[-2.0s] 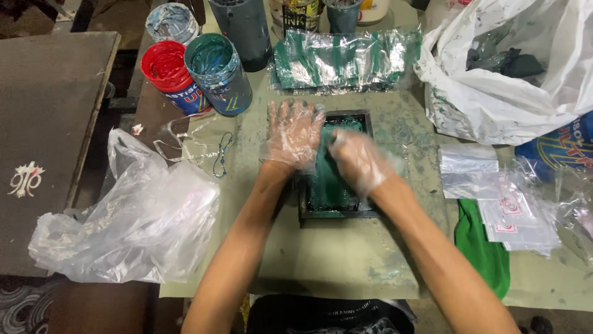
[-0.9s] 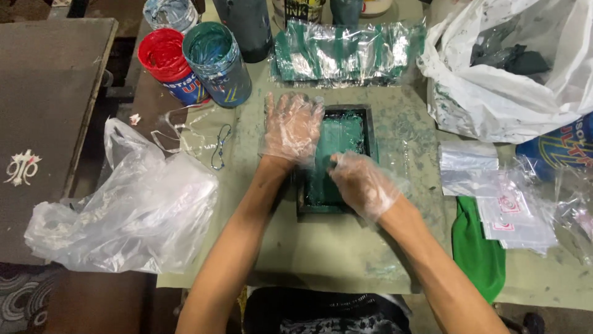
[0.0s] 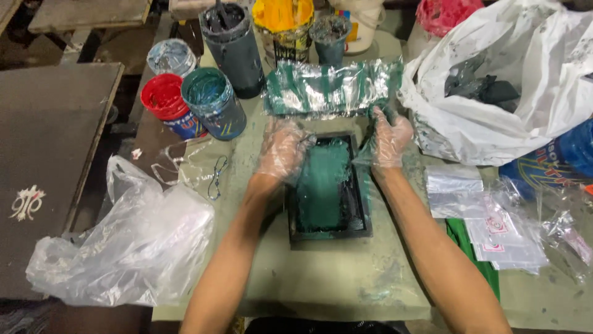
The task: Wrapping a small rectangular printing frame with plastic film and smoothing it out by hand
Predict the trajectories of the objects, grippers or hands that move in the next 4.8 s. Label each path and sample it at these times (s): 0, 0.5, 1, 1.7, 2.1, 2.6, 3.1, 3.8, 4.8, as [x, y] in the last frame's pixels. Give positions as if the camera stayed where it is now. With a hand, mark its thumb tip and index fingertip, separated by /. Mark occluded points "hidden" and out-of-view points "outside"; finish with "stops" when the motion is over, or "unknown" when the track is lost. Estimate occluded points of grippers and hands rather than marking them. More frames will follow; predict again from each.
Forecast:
small black printing frame with green ink: [328, 187] [301, 164] [272, 158] [319, 173] [304, 169] [304, 169] [302, 169] [320, 168] [331, 164]
small green-stained squeegee: hidden hidden hidden [316, 162] [301, 162] [301, 162] [300, 162] [317, 153] hidden
clear plastic film with green stripes: [357, 187] [357, 187] [357, 187] [357, 187] [357, 187] [355, 187] [357, 180] hidden [285, 194]
left hand: [307, 143]/[308, 138] [280, 119]/[282, 113] [265, 116]/[259, 108] [287, 127]/[287, 119] [268, 132]/[268, 122] [268, 131]/[267, 123] [262, 131]/[265, 121] [288, 121]/[291, 112] [305, 121]/[296, 120]
right hand: [378, 117]/[381, 124] [380, 107]/[382, 113] [349, 126]/[349, 120] [312, 156]/[322, 149] [378, 167]/[382, 156] [391, 171]/[397, 161] [408, 163]/[416, 163] [342, 113]/[332, 114] [380, 98]/[359, 91]

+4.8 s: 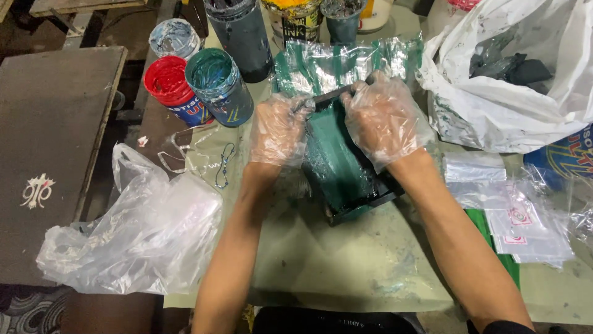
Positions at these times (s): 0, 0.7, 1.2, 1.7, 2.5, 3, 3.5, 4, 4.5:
small black printing frame with green ink: [344, 155] [346, 154] [356, 162] [351, 162] [357, 139] [355, 110] [324, 142] [318, 165] [311, 169]
left hand: [317, 108]/[308, 107] [303, 104]/[298, 100] [309, 113]/[299, 108] [304, 115]/[295, 121] [303, 99]/[295, 100] [270, 44]/[288, 78] [280, 103]/[270, 99] [267, 128]/[253, 129] [271, 142]/[253, 135]
right hand: [398, 83]/[376, 75] [366, 86]/[365, 57] [349, 111]/[344, 95] [362, 79]/[349, 67] [383, 54]/[376, 72] [424, 57]/[409, 47] [355, 92]/[359, 93] [341, 122]/[343, 115] [328, 128]/[333, 120]

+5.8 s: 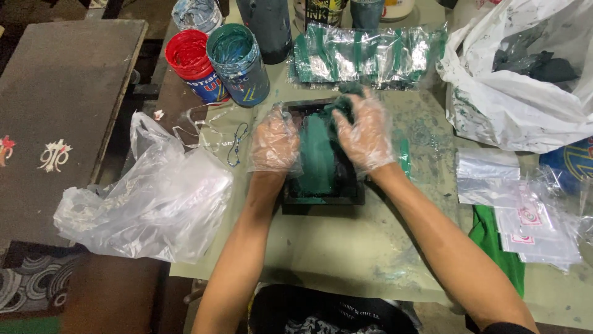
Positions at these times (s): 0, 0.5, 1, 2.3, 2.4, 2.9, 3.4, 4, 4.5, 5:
small green-stained squeegee: hidden hidden hidden [319, 139] [320, 155] [319, 152] [315, 111] [306, 134] [308, 172] [319, 123]
left hand: [288, 119]/[281, 112] [288, 109]/[277, 106] [309, 106]/[304, 88] [309, 111]/[309, 88] [306, 111]/[308, 92] [299, 101]/[298, 80] [298, 107]/[297, 78] [291, 89]/[292, 66] [284, 92]/[299, 71] [305, 87]/[302, 67]
right hand: [334, 111]/[341, 98] [344, 104]/[341, 90] [325, 123]/[320, 119] [326, 150]/[330, 149] [326, 160]/[331, 160] [319, 165]/[323, 160] [318, 123]/[323, 123] [309, 142]/[303, 147] [309, 174]/[304, 168] [327, 137]/[331, 140]

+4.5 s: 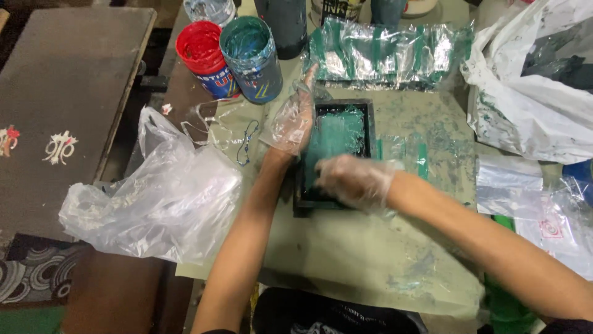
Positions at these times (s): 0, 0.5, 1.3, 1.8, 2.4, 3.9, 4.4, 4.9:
small black printing frame with green ink: [335, 154] [335, 154] [335, 154] [335, 154] [337, 157] [310, 133] [294, 112] [332, 119]
small green-stained squeegee: [318, 173] [330, 121] [328, 109] [337, 164] hidden [298, 94] [279, 69] [311, 81]
clear plastic film with green stripes: [402, 154] [402, 154] [402, 154] [402, 154] [402, 154] [402, 154] [402, 154] [414, 159]
left hand: [296, 88]/[312, 66] [318, 83]/[315, 62] [315, 84]/[314, 66] [321, 95]/[313, 91] [330, 104]/[319, 86] [307, 77]/[304, 67] [270, 60]/[291, 39] [301, 69]/[313, 46]
right hand: [319, 175]/[314, 168] [337, 135]/[342, 139] [339, 115]/[340, 116] [358, 198]/[347, 184] [361, 110]/[355, 102] [440, 70]/[431, 93] [431, 106]/[427, 100] [442, 140]/[443, 125]

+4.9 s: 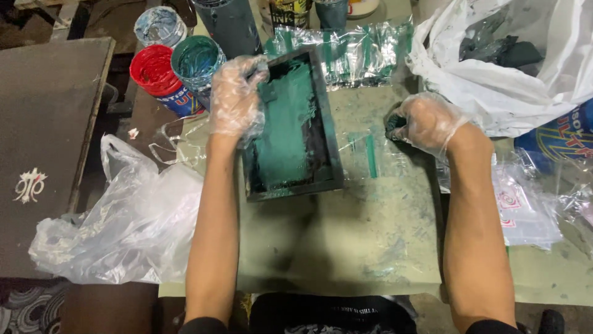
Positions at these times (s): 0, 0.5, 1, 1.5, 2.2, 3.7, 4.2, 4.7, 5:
small black printing frame with green ink: [291, 127] [300, 124] [302, 138] [301, 139] [296, 136] [286, 123] [290, 99] [291, 105] [306, 115]
small green-stained squeegee: [266, 94] [274, 92] [279, 106] [278, 106] [269, 103] [257, 94] [258, 64] [260, 70] [274, 80]
clear plastic film with green stripes: [359, 156] [361, 156] [365, 149] [366, 144] [367, 147] [353, 152] [384, 140] [361, 141] [361, 152]
left hand: [255, 83]/[261, 61] [272, 77]/[273, 62] [281, 88]/[276, 82] [276, 93]/[273, 88] [256, 99]/[261, 77] [254, 78]/[254, 70] [247, 57]/[255, 37] [245, 74]/[253, 37] [266, 68]/[268, 50]
right hand: [397, 134]/[397, 120] [389, 137]/[383, 122] [390, 120]/[392, 113] [397, 123]/[399, 107] [401, 124]/[407, 105] [338, 132]/[345, 123] [314, 110]/[313, 115] [315, 108]/[322, 114] [354, 67]/[347, 80]

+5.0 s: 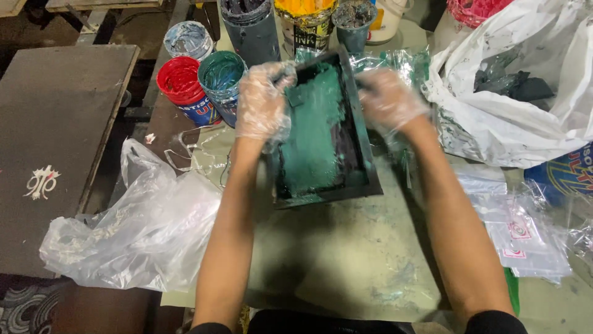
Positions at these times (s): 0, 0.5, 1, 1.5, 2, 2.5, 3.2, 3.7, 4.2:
small black printing frame with green ink: [322, 132] [337, 148] [341, 147] [343, 133] [338, 112] [329, 112] [342, 120] stops
small green-stained squeegee: [296, 97] [321, 113] [322, 107] hidden hidden hidden hidden hidden hidden
left hand: [289, 86]/[292, 69] [311, 98]/[310, 88] [312, 96]/[311, 86] [303, 80]/[297, 70] [295, 73]/[267, 53] [290, 78]/[274, 65] [313, 89]/[300, 67] [298, 86]/[285, 77] [295, 82]/[295, 71]
right hand: [374, 90]/[366, 102] [324, 115]/[335, 108] [335, 114]/[348, 96] [342, 95]/[340, 86] [358, 73]/[356, 63] [391, 68]/[381, 45] [371, 90]/[363, 76] [388, 45]/[387, 50] [387, 51]/[387, 41]

